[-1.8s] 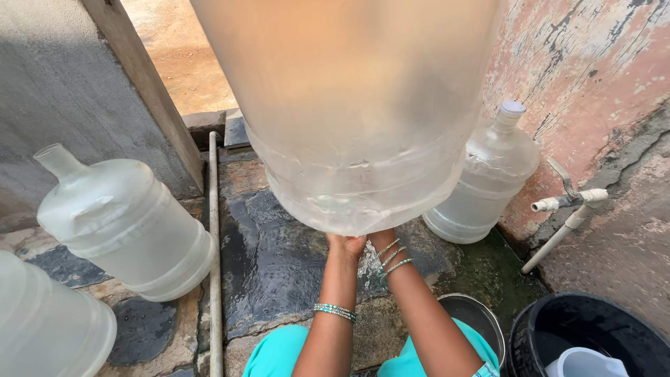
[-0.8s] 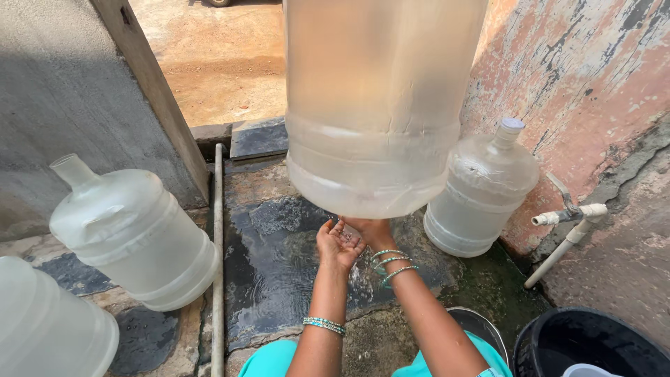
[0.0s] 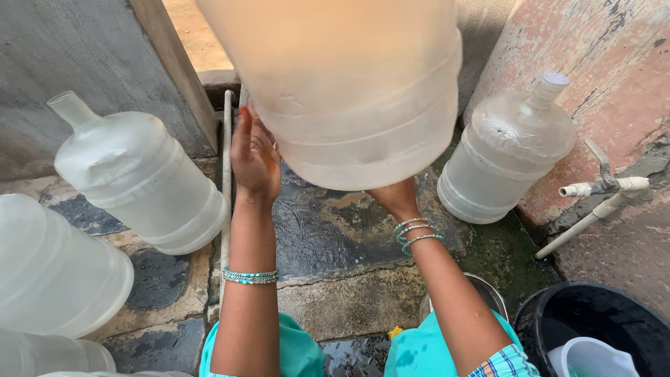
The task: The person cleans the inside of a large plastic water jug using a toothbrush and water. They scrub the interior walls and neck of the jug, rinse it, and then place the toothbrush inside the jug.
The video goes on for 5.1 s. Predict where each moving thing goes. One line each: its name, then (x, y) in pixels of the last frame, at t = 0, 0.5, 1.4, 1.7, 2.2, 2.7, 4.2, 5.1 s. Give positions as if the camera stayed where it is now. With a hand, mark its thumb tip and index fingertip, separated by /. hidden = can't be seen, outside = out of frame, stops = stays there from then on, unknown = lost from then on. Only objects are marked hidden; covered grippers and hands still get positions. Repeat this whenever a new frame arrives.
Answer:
large translucent plastic water jug: (345, 84) (443, 94) (486, 83) (282, 72) (486, 91) (347, 96) (360, 72) (367, 81)
left hand: (241, 114)/(262, 85) (256, 111)/(273, 102) (271, 108)/(288, 93) (238, 137)/(259, 119) (317, 120)/(322, 99) (261, 135)/(284, 121) (342, 168)/(363, 160) (338, 180)/(354, 171)
right hand: (359, 182)/(370, 161) (366, 186)/(378, 169) (364, 188)/(370, 176) (361, 194)/(378, 171) (377, 184)/(382, 170) (376, 197)/(380, 180) (353, 171)/(365, 160) (337, 180)/(348, 165)

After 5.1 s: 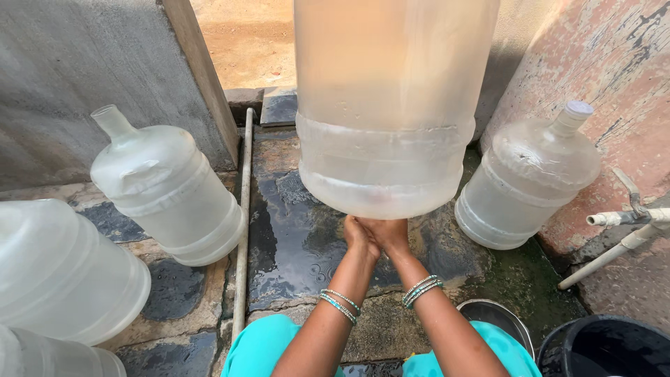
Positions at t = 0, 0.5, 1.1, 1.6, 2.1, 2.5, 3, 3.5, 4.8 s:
large translucent plastic water jug: (389, 105) (414, 96) (464, 107) (253, 120) (512, 114) (303, 116) (488, 125) (314, 113) (298, 120)
left hand: (355, 199)/(372, 191) (275, 155)/(290, 137) (284, 144)/(308, 110) (232, 171)/(266, 134) (270, 149)/(308, 109) (242, 169)/(273, 139) (312, 153)/(323, 111) (245, 168)/(280, 140) (222, 180)/(253, 144)
right hand: (357, 200)/(368, 185) (394, 186)/(414, 172) (391, 205)/(404, 188) (399, 200)/(416, 177) (400, 201)/(412, 183) (390, 202)/(409, 177) (379, 212)/(394, 190) (383, 205)/(407, 177) (365, 211)/(387, 187)

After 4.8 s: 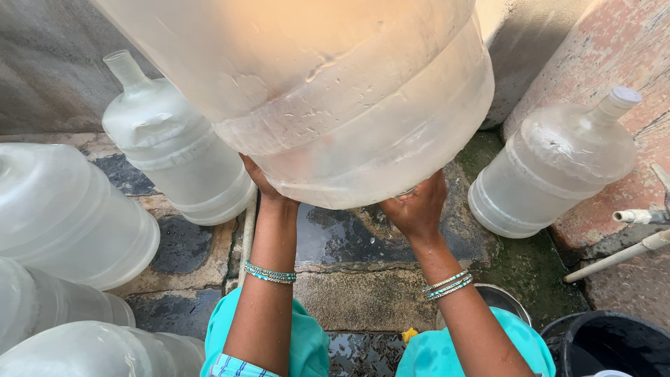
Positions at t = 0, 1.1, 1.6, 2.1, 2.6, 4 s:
large translucent plastic water jug: (319, 84) (496, 96) (481, 67) (441, 72) (437, 86) (425, 82)
left hand: (236, 141)/(270, 106) (354, 173)/(378, 163) (360, 166)/(377, 156) (370, 175)/(383, 169) (370, 179)/(388, 174) (363, 180)/(375, 170)
right hand: (380, 186)/(405, 164) (394, 181)/(408, 172) (390, 168)/(401, 155) (380, 175)/(391, 162) (370, 186)/(380, 172) (396, 170)/(405, 160)

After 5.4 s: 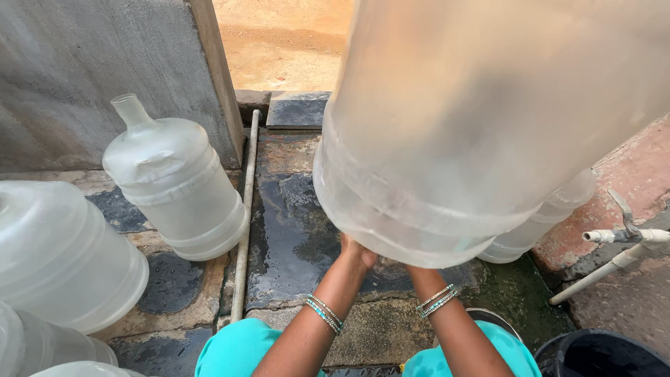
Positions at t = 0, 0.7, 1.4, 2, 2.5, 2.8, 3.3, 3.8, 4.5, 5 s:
large translucent plastic water jug: (476, 120) (442, 108) (526, 160) (293, 117) (528, 136) (450, 130) (458, 130) (455, 133) (494, 160) (314, 144)
left hand: (360, 207)/(377, 207) (286, 161)/(305, 153) (345, 157)/(359, 111) (247, 158)/(277, 134) (346, 160)/(358, 127) (284, 156)/(306, 142) (326, 169)/(339, 132) (303, 163)/(311, 152) (317, 150)/(340, 128) (224, 163)/(269, 132)
right hand: (386, 215)/(391, 202) (399, 212)/(405, 202) (415, 224)/(431, 207) (394, 226)/(409, 208) (400, 222)/(410, 214) (391, 226)/(398, 219) (400, 215)/(405, 204) (387, 218)/(404, 201) (403, 214)/(426, 198) (393, 226)/(416, 202)

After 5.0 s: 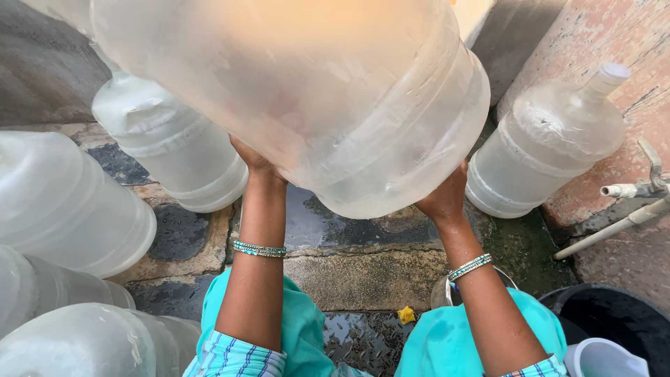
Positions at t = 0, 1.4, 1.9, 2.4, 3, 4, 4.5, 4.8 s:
large translucent plastic water jug: (314, 89) (433, 33) (586, 139) outside outside hidden hidden hidden
large translucent plastic water jug: (99, 343) (99, 343) (99, 343) (99, 343) (99, 343) (99, 343) outside (119, 346)
left hand: (218, 110)/(265, 75) (323, 132)/(318, 83) (415, 166)/(411, 122) outside outside (287, 257)/(271, 207) (105, 301)/(15, 302) (166, 227)/(130, 212)
right hand: (398, 179)/(423, 153) (380, 158)/(402, 130) outside/(583, 209) outside outside unknown

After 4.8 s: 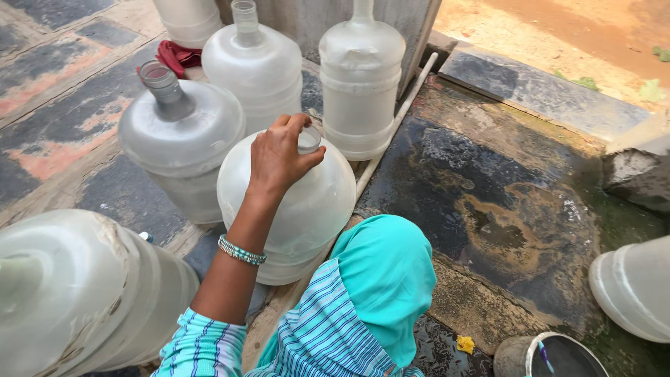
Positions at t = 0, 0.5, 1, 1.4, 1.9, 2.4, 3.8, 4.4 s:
large translucent plastic water jug: (288, 204) (435, 161) (476, 208) (476, 195) (475, 235) (482, 249) (499, 274) (483, 293)
left hand: (320, 151)/(306, 126) (407, 148)/(430, 129) (461, 213)/(504, 199) (485, 197)/(496, 175) (496, 224)/(506, 202) (513, 242)/(517, 190) (566, 344)/(592, 309) outside

